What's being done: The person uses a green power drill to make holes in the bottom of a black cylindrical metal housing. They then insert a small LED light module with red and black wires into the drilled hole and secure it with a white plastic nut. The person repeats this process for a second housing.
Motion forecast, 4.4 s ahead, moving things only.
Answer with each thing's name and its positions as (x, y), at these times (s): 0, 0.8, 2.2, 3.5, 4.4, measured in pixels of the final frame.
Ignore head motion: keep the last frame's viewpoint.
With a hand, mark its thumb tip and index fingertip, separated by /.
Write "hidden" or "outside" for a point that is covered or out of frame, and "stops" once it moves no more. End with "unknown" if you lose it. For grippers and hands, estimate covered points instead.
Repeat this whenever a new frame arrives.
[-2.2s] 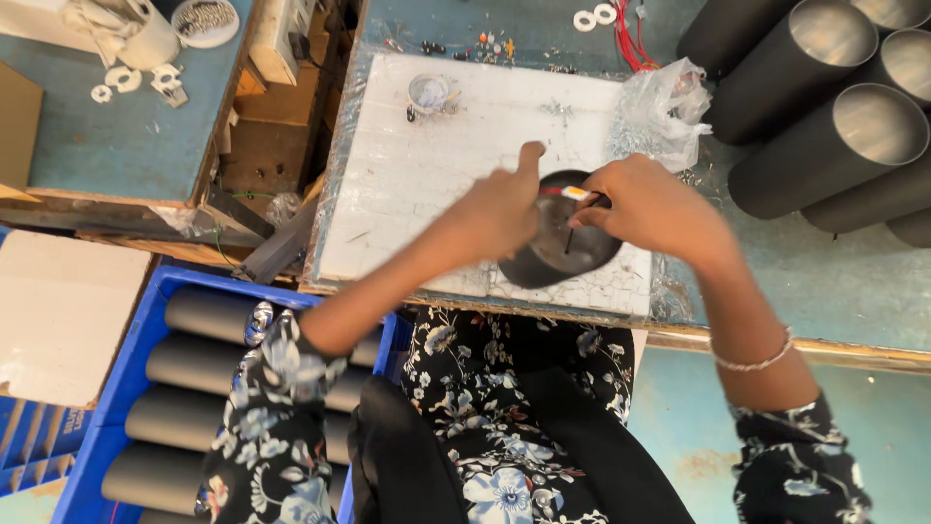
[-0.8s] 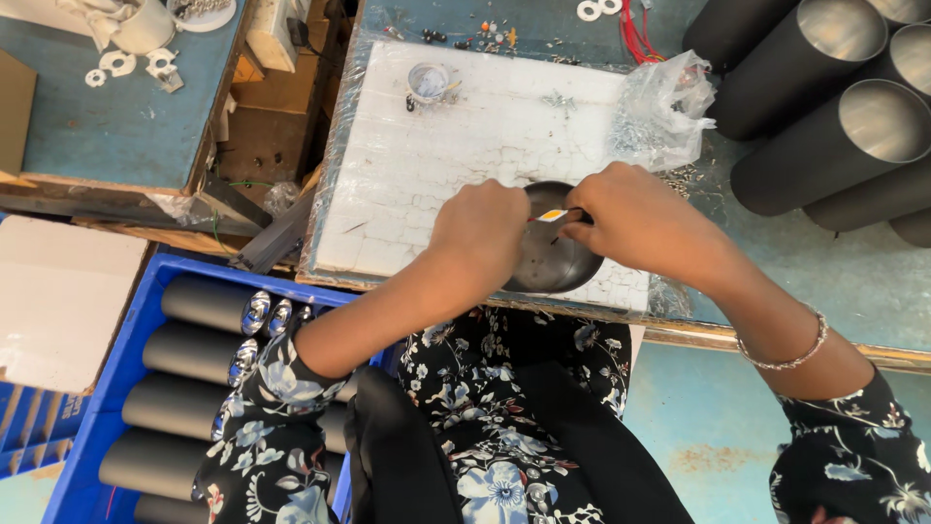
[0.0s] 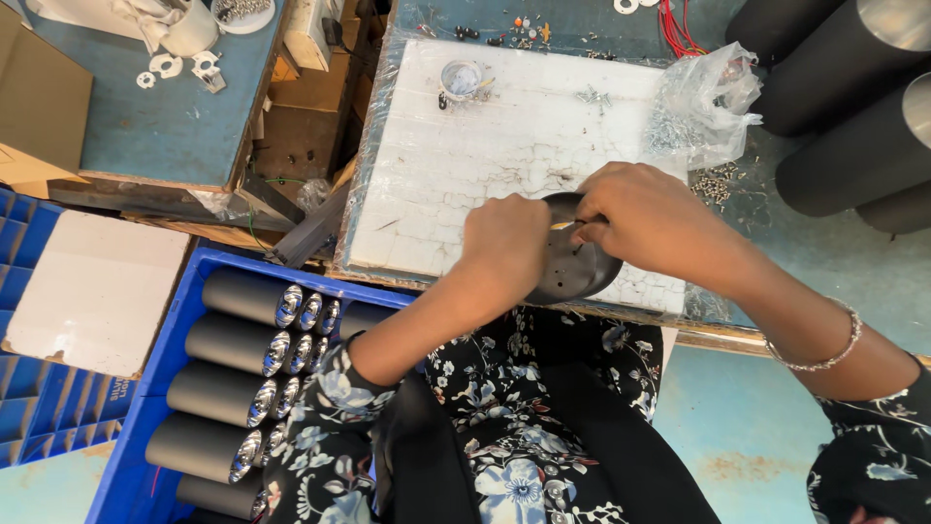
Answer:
black cylindrical metal housing: (570, 250) (563, 250) (549, 244) (553, 247) (551, 257)
small paste applicator stick: (484, 83) (484, 83) (459, 70) (452, 89) (603, 159)
left hand: (530, 252)/(527, 241) (545, 238)/(547, 223) (543, 230)/(543, 217) (545, 226)/(554, 213) (535, 214)/(536, 229)
right hand: (579, 241)/(589, 231) (574, 254)/(586, 230) (469, 69)/(465, 69) (469, 73)/(471, 82) (652, 150)/(635, 148)

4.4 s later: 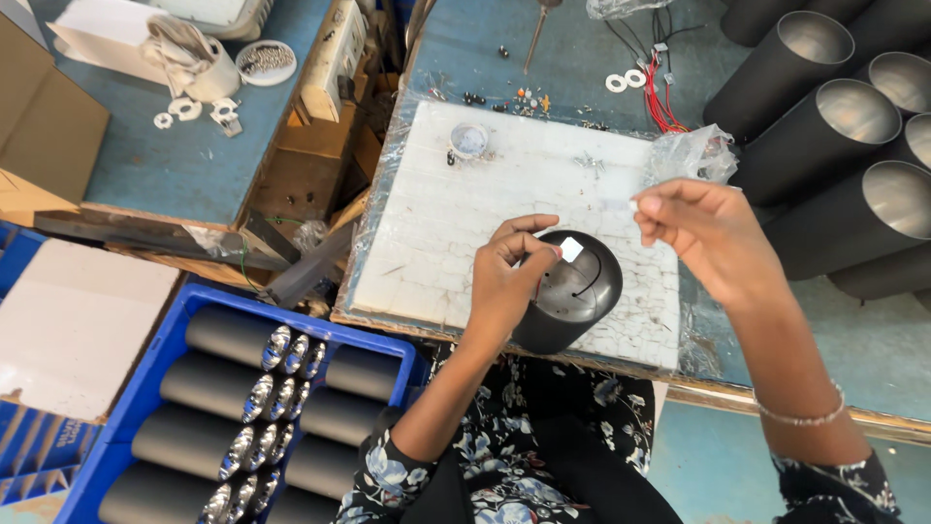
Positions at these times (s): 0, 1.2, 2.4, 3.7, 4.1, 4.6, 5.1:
black cylindrical metal housing: (567, 293) (567, 302) (576, 302) (561, 290) (569, 288) (587, 297) (580, 310)
LED module with red and black wires: (570, 250) (573, 252) (581, 255) (567, 250) (572, 253) (583, 275) (573, 291)
small paste applicator stick: (621, 205) (587, 255) (604, 257) (489, 144) (497, 158) stops
left hand: (555, 253)/(555, 267) (553, 258)/(567, 266) (559, 262)/(570, 271) (545, 260)/(552, 262) (552, 264)/(558, 259) (561, 290)/(558, 278) (546, 299)/(538, 288)
right hand: (656, 205)/(641, 203) (605, 291)/(605, 277) (633, 282)/(633, 266) (501, 140)/(500, 136) (545, 167)/(541, 159) (622, 288)/(621, 273) (601, 299)/(604, 292)

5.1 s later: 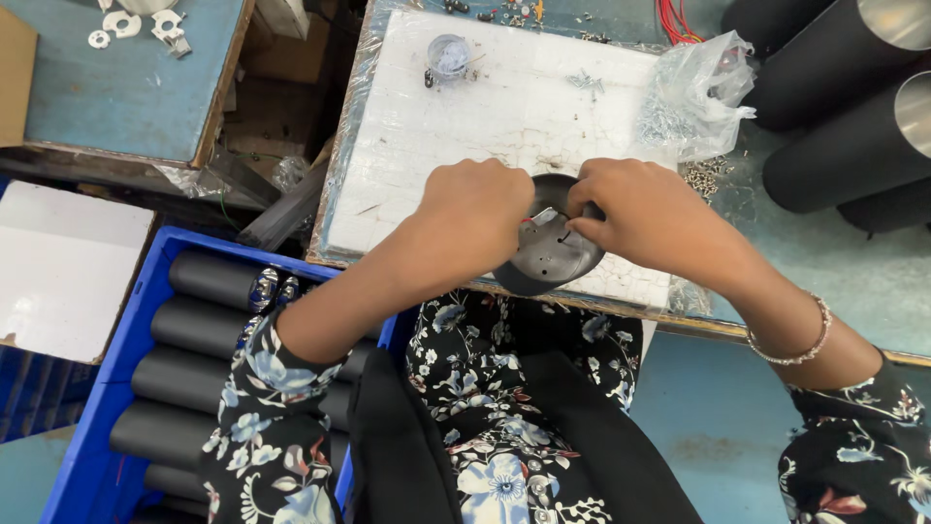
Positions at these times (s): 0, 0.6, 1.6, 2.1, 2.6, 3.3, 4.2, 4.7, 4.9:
black cylindrical metal housing: (550, 239) (582, 270) (574, 302) (586, 240) (564, 228) stops
LED module with red and black wires: (544, 217) (580, 245) (583, 284) (597, 227) (571, 218) (563, 225) (579, 230) stops
left hand: (513, 226)/(505, 214) (534, 260)/(533, 255) (568, 291)/(547, 285) (583, 240)/(577, 226) (561, 233)/(563, 211) (545, 234)/(540, 212) (556, 208)/(559, 199) (553, 225)/(555, 198) (551, 222)/(554, 198)
right hand: (574, 226)/(578, 218) (611, 256)/(609, 243) (597, 288)/(592, 285) (620, 236)/(617, 227) (641, 256)/(609, 228) (599, 284)/(580, 248) (595, 287)/(592, 249) (588, 290)/(576, 247) (589, 290)/(582, 246)

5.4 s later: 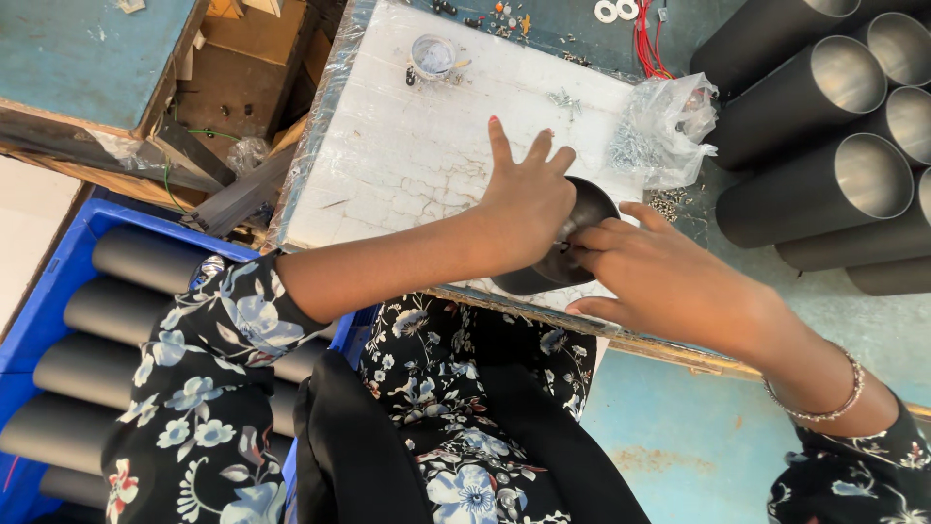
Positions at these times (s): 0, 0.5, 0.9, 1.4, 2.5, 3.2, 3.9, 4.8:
right hand: (575, 320)/(573, 264) (576, 305)/(568, 258) (561, 321)/(568, 255) (560, 322)/(571, 253) (548, 330)/(559, 268) (543, 325)/(560, 268) (533, 310)/(553, 264) (554, 306)/(560, 270)

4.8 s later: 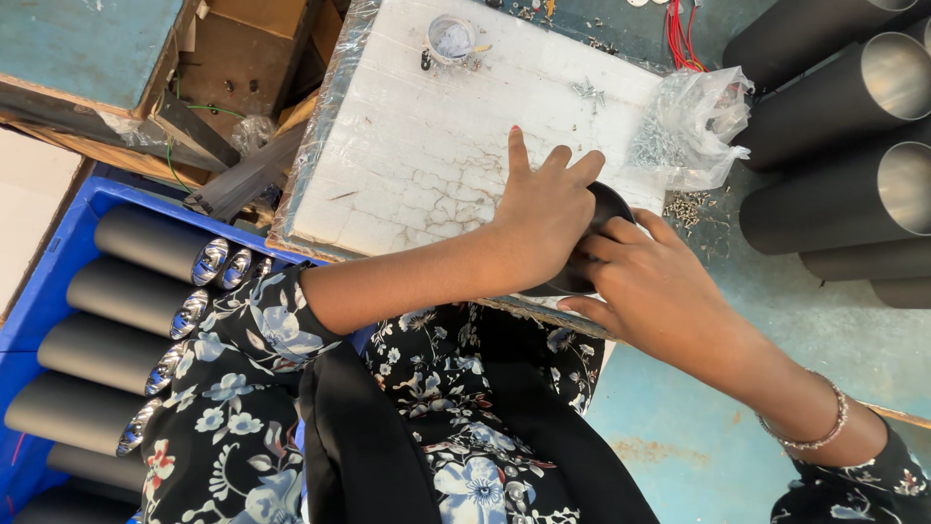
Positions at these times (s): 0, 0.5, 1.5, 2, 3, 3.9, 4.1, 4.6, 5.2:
black cylindrical metal housing: (582, 242) (578, 242) (581, 243) (572, 247) (547, 246) (547, 253) (547, 262) (557, 260) (554, 283)
white plastic ring: outside outside outside outside hidden (534, 242) (534, 251) (535, 262) hidden
left hand: (559, 239)/(558, 219) (560, 230)/(554, 221) (566, 230)/(560, 222) (581, 242)/(583, 229) (541, 315)/(506, 193) (552, 312)/(509, 207) (551, 319)/(510, 215) (553, 325)/(504, 217) (549, 280)/(548, 262)
right hand: (569, 312)/(576, 274) (564, 312)/(577, 276) (570, 317)/(570, 273) (568, 318)/(568, 270) outside (546, 275)/(542, 245) (546, 281)/(541, 249) (540, 328)/(558, 257) (517, 331)/(536, 275)

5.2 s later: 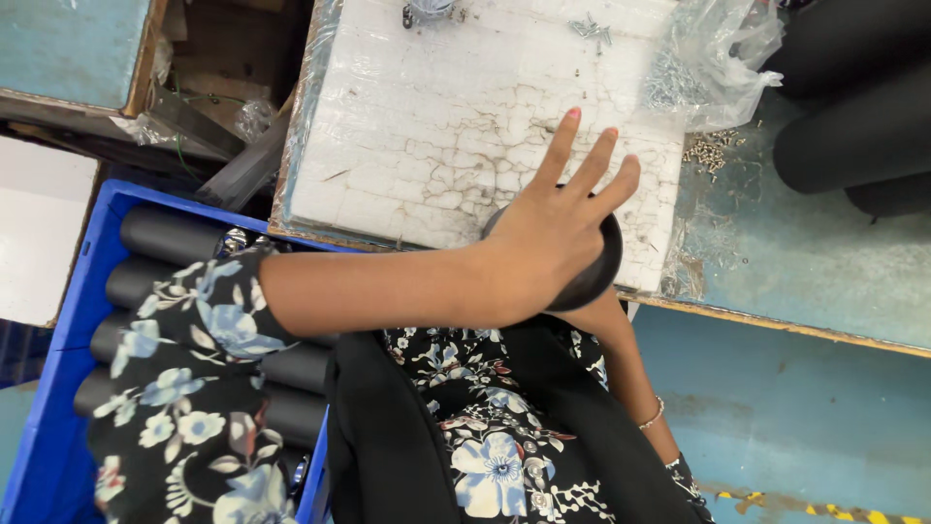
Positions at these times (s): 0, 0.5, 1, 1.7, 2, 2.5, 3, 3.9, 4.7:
black cylindrical metal housing: (564, 253) (563, 259) (561, 260) (564, 260) (564, 259) (565, 256) (566, 256) (573, 242) (582, 231)
left hand: (553, 254)/(551, 234) (546, 248)/(543, 237) (545, 249)/(542, 239) (545, 245)/(540, 238) (539, 244)/(543, 234) (542, 246)/(541, 235) (545, 241)/(546, 234) (557, 237)/(557, 218) (556, 239)/(564, 211)
right hand: (531, 303)/(549, 243) (535, 302)/(563, 241) (535, 303)/(560, 240) (528, 303)/(549, 242) (527, 303)/(547, 242) (528, 304)/(547, 243) (520, 303)/(543, 241) (563, 287)/(567, 197) (738, 110)/(740, 104)

